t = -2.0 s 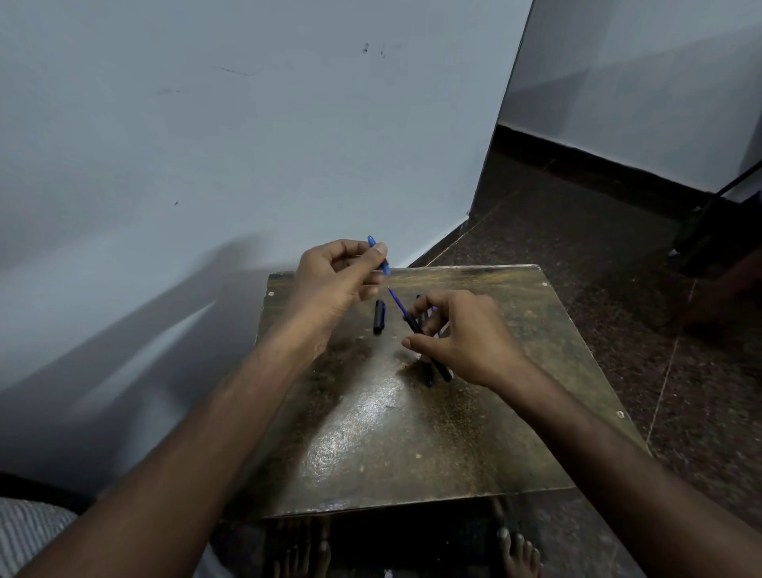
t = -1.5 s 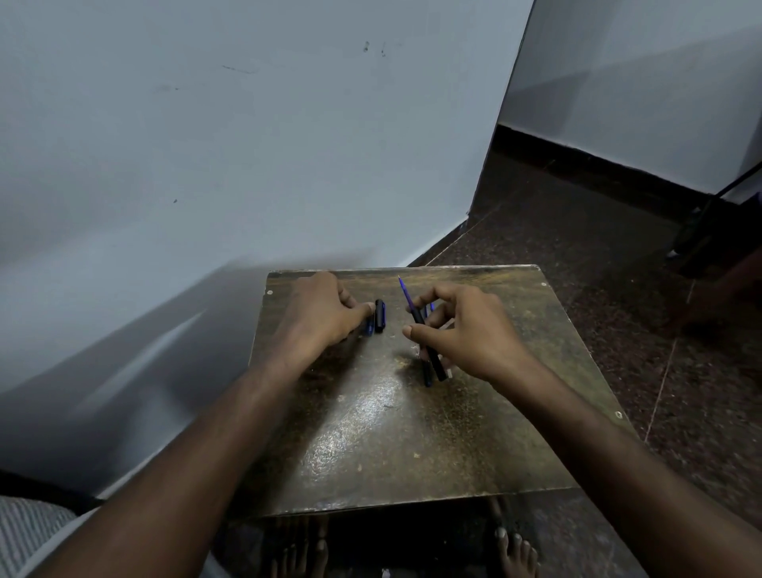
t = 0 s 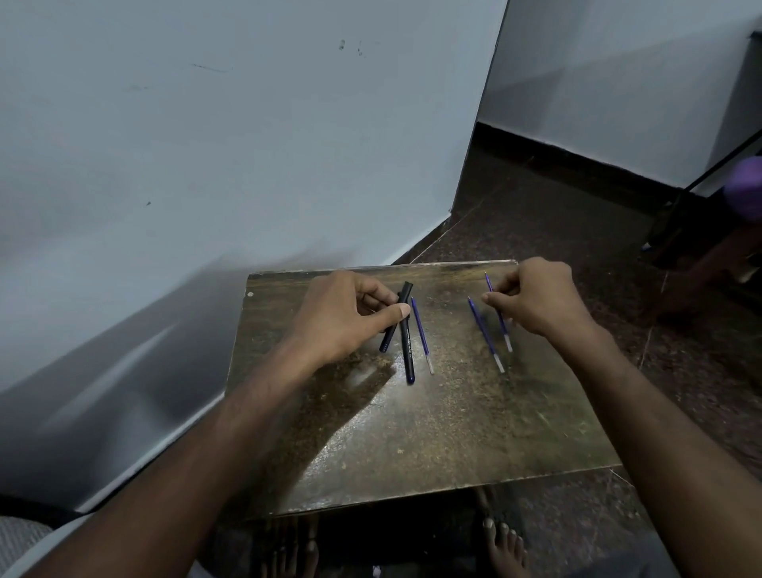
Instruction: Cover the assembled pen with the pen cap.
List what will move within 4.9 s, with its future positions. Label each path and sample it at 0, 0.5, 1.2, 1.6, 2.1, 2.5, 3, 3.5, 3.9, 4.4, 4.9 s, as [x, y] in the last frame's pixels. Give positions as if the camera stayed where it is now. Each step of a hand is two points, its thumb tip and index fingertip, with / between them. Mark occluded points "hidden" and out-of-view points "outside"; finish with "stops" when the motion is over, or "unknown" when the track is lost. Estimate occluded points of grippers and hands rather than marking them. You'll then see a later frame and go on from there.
black pen barrel: [396, 317] [391, 312] [386, 312] [388, 312] [392, 318] [393, 324] [331, 288] [334, 294] [337, 294] [371, 311] [380, 317]
blue-tipped pen grip section: hidden hidden hidden hidden hidden hidden [353, 317] [353, 317] [351, 317] [431, 231] [429, 244]
blue ink refill: [498, 312] [480, 322] [480, 322] [480, 322] [480, 322] [480, 322] [480, 322] [480, 322] [480, 322] hidden hidden
blue ink refill: [421, 334] [421, 334] [423, 333] [432, 330] [447, 261] [440, 248] [339, 238] [346, 248] [348, 248] [390, 269] [402, 278]
left hand: [408, 308]/[399, 307] [402, 302]/[393, 301] [397, 300]/[389, 302] [398, 299]/[389, 303] [404, 308]/[395, 309] [403, 315]/[398, 313] [338, 279]/[332, 275] [339, 285]/[332, 280] [341, 283]/[335, 280] [378, 305]/[375, 304] [389, 313]/[385, 312]
right hand: [485, 297]/[494, 307] [487, 312]/[497, 320] [428, 330]/[437, 333] [431, 327]/[446, 335] [443, 262]/[444, 269] [441, 251]/[437, 256] [374, 292]/[378, 276] [339, 339]/[350, 299] [338, 339]/[349, 306] [416, 244]/[441, 218] [416, 250]/[437, 228]

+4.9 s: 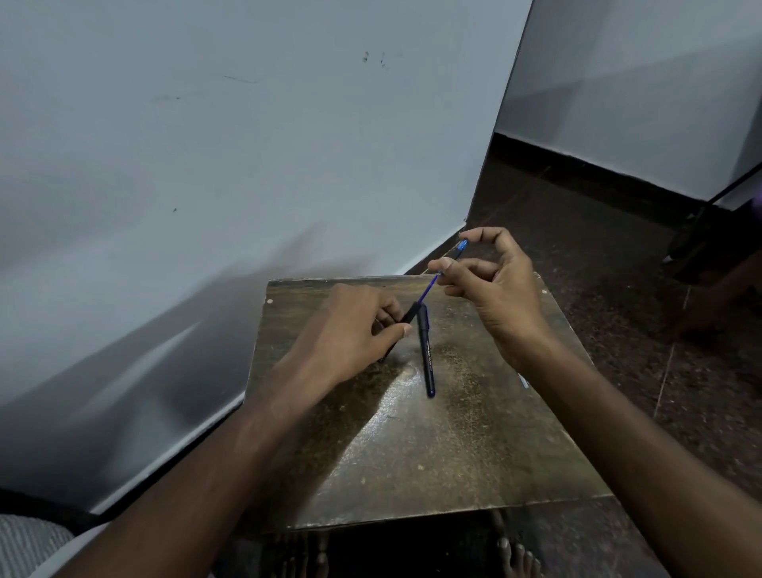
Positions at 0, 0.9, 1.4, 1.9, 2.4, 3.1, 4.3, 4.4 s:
black pen barrel: [401, 328] [396, 317] [401, 314] [405, 317] [406, 319] [403, 325] [349, 319] [352, 320]
blue-tipped pen grip section: [454, 255] [431, 274] [430, 271] [430, 275] [431, 278] [431, 277] [365, 270] [370, 275]
left hand: [411, 324]/[407, 324] [404, 309]/[412, 309] [410, 307]/[419, 299] [412, 312]/[423, 310] [413, 312]/[426, 313] [415, 313]/[428, 314] [361, 306]/[351, 309] [365, 310]/[355, 308]
right hand: [441, 261]/[462, 239] [435, 269]/[431, 262] [441, 261]/[422, 265] [431, 264]/[430, 273] [430, 265]/[432, 275] [426, 267]/[435, 282] [376, 330]/[372, 311] [377, 331]/[376, 299]

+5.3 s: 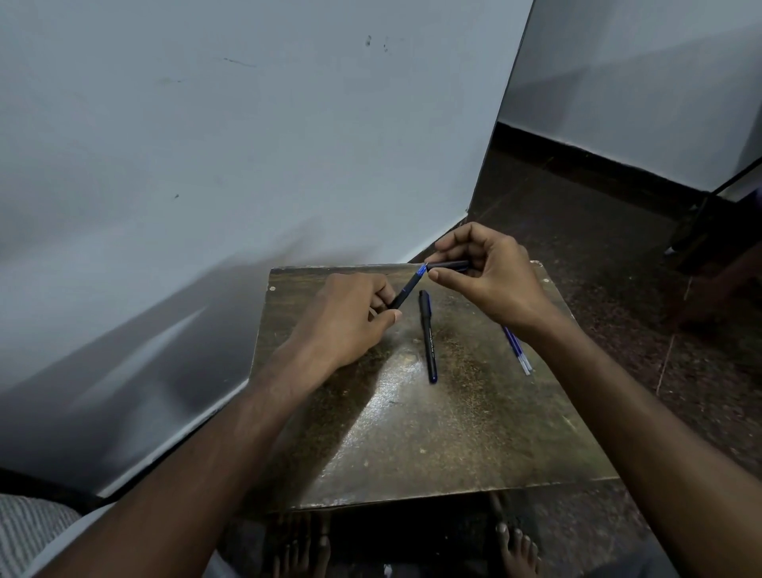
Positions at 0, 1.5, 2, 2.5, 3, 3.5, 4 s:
black pen barrel: [383, 319] [403, 333] [418, 351] stops
dark pen cap: [449, 265] [415, 272] [417, 306] [407, 307] stops
blue ink refill: [516, 342] [516, 342] [516, 342] [516, 342] [516, 342] [469, 338] [447, 338]
blue ink refill: [512, 343] [512, 343] [512, 343] [512, 343] [512, 343] [465, 339] [444, 340]
left hand: [399, 314]/[399, 308] [419, 309]/[418, 324] [407, 327]/[395, 337] [413, 332]/[401, 333] [404, 322]/[397, 328] [402, 320]/[392, 320] [394, 318]/[392, 316]
right hand: [434, 278]/[442, 252] [414, 259]/[407, 266] [427, 325]/[443, 333] [416, 326]/[428, 335] [477, 305]/[486, 315] [459, 333]/[465, 345] [461, 304]/[467, 301]

